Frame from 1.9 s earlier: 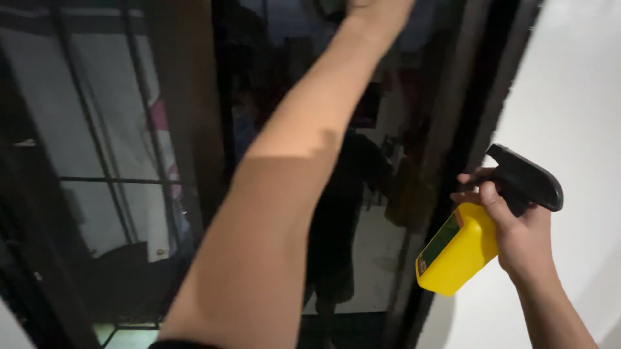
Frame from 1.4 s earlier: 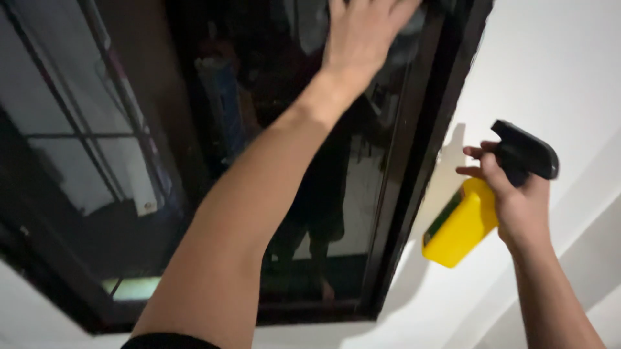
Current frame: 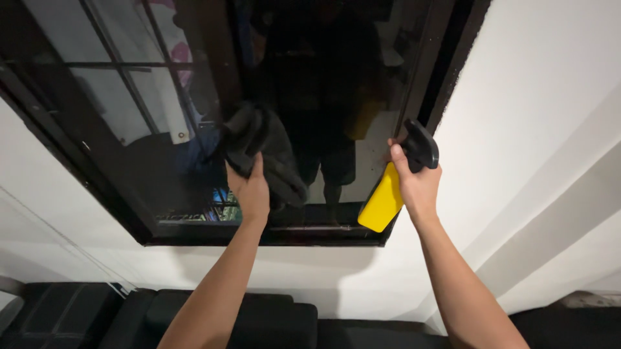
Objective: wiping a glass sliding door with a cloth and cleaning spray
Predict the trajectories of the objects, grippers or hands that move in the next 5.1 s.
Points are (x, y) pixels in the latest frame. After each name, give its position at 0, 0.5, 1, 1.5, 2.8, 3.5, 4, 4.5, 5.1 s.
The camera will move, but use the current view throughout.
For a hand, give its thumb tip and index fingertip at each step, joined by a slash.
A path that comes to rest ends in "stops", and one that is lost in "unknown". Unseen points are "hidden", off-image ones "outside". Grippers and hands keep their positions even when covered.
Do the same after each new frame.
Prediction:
yellow spray bottle with black trigger: (396, 181) (388, 184) (353, 180) (328, 188) (354, 206) (371, 207) (392, 202) (405, 198) (385, 190)
dark gray cloth: (262, 153) (245, 169) (236, 172) (216, 174) (227, 177) (232, 143) (207, 72) (248, 9) (285, 153)
left hand: (258, 153)/(238, 142) (241, 169)/(222, 159) (233, 174)/(215, 164) (215, 179)/(186, 170) (228, 180)/(204, 172) (236, 153)/(208, 142) (234, 92)/(192, 67) (271, 21)/outside (292, 171)/(308, 157)
right hand: (395, 147)/(397, 141) (386, 153)/(395, 147) (343, 154)/(352, 136) (315, 168)/(320, 162) (345, 185)/(357, 162) (362, 188)/(370, 179) (387, 180)/(393, 169) (405, 174)/(409, 162) (383, 165)/(388, 152)

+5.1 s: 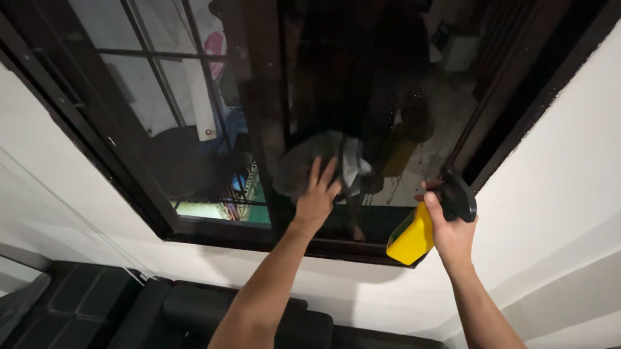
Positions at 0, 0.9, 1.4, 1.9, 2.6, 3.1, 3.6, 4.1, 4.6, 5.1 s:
yellow spray bottle with black trigger: (427, 222) (446, 208) (468, 231) (476, 231) (474, 218) (472, 219) (482, 228) (485, 229) (496, 181) (508, 197)
dark gray cloth: (320, 167) (382, 70) (380, 115) (396, 2) (414, 71) (462, 24) (416, 144) outside (392, 159) outside
left hand: (325, 186)/(344, 173) (364, 99)/(409, 84) (377, 130)/(417, 118) (426, 36)/outside (411, 98)/(458, 82) (466, 64)/(504, 38) (418, 169)/(447, 153) (505, 3)/outside (400, 183)/(428, 174) outside
right hand: (428, 194)/(434, 181) (454, 178)/(469, 157) (474, 199)/(477, 192) (485, 200)/(492, 188) (480, 187)/(487, 173) (483, 188)/(488, 175) (491, 196)/(500, 182) (500, 199)/(507, 187) (515, 144)/(517, 134) (531, 159)/(530, 151)

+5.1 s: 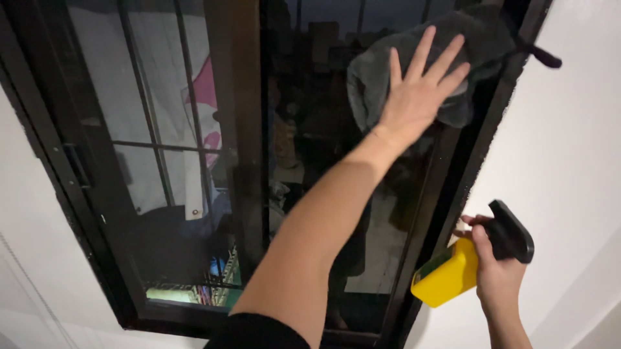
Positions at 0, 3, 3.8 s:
yellow spray bottle with black trigger: (466, 260) (444, 283) (430, 308)
dark gray cloth: (427, 70) (296, 91) (323, 223)
left hand: (419, 92)/(464, 67) (313, 93)/(332, 80) (326, 250)/(330, 231)
right hand: (476, 227)/(475, 219) (447, 253)/(447, 244) (428, 275)/(430, 259)

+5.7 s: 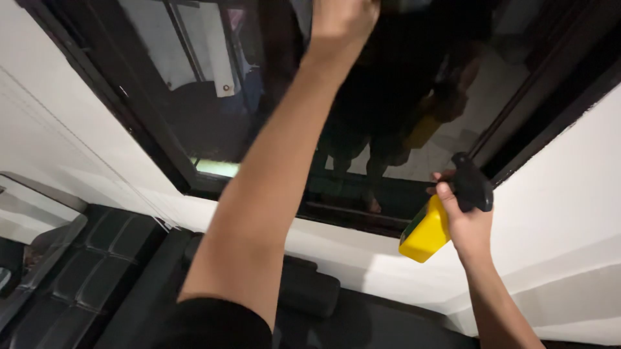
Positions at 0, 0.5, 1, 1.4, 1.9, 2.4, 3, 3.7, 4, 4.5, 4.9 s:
yellow spray bottle with black trigger: (441, 214) (436, 225) (418, 229) (392, 220) (425, 234) (417, 243) (441, 246) (485, 256) (503, 269) (524, 270) (516, 279)
dark gray cloth: hidden (353, 112) (331, 177) (307, 188) (326, 188) (333, 190) (346, 164) (419, 148) (417, 171) (512, 57) (417, 204)
right hand: (441, 184)/(448, 170) (437, 194)/(441, 184) (408, 199)/(419, 181) (379, 197)/(388, 195) (423, 210)/(434, 209) (404, 223)/(410, 222) (442, 217)/(448, 215) (497, 226)/(502, 222) (517, 240)/(527, 234) (547, 243)/(555, 241) (534, 249)/(541, 246)

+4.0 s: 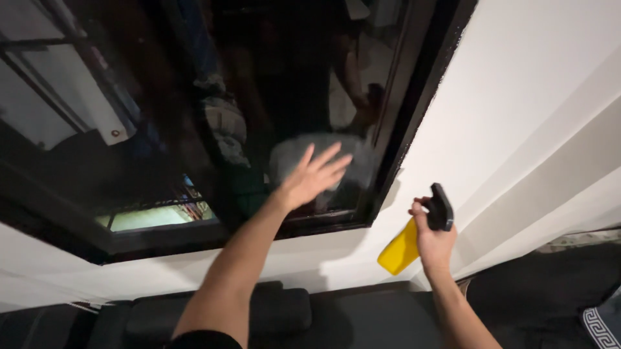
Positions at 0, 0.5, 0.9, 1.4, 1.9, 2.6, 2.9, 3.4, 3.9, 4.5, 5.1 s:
yellow spray bottle with black trigger: (413, 235) (428, 230) (426, 239) (409, 224) (362, 231) (314, 232) (336, 234) (353, 226) (347, 235) (366, 237) (373, 251)
dark gray cloth: (322, 167) (355, 48) (335, 196) (336, 49) (285, 170) (231, 232) (226, 228) (210, 70) (243, 177) (265, 184) (303, 189)
left hand: (323, 181)/(340, 170) (384, 73)/(400, 53) (348, 195)/(361, 182) (358, 63)/(375, 46) (294, 189)/(302, 175) (226, 241)/(210, 227) (225, 237)/(208, 221) (222, 72)/(195, 36) (260, 189)/(246, 170) (274, 188)/(263, 180) (316, 201)/(319, 197)
right hand: (416, 206)/(423, 197) (437, 201)/(444, 196) (431, 208)/(437, 202) (406, 198)/(412, 188) (346, 210)/(351, 197) (291, 217)/(300, 211) (319, 211)/(327, 209) (338, 201)/(344, 198) (333, 211)/(342, 207) (354, 217)/(359, 209) (366, 228)/(369, 223)

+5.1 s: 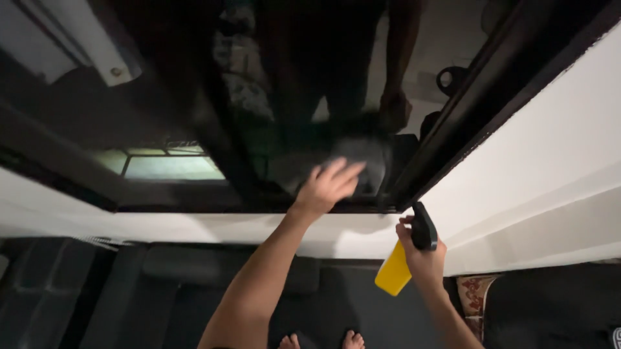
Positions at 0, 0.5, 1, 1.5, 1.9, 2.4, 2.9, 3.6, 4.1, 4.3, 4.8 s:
yellow spray bottle with black trigger: (404, 254) (429, 255) (452, 239) (438, 250) (415, 252) (400, 234) (390, 243) (437, 250) (405, 237) (383, 233) (330, 245)
dark gray cloth: (332, 169) (344, 178) (427, 38) (375, 173) (357, 202) (324, 206) (294, 215) (369, 215) (282, 214) (293, 214) (276, 228)
left hand: (345, 185)/(349, 181) (347, 193)/(353, 189) (439, 35)/outside (389, 187)/(395, 181) (364, 214)/(375, 209) (328, 219)/(337, 210) (299, 218)/(295, 200) (371, 226)/(379, 212) (283, 219)/(282, 202) (292, 205)/(274, 195) (256, 234)/(256, 227)
right hand: (400, 226)/(405, 220) (428, 228)/(435, 221) (454, 211)/(468, 197) (441, 225)/(448, 218) (417, 231)/(423, 224) (399, 213)/(405, 206) (388, 219)/(392, 212) (438, 225)/(444, 218) (404, 215)/(408, 206) (378, 211)/(380, 205) (305, 232)/(312, 220)

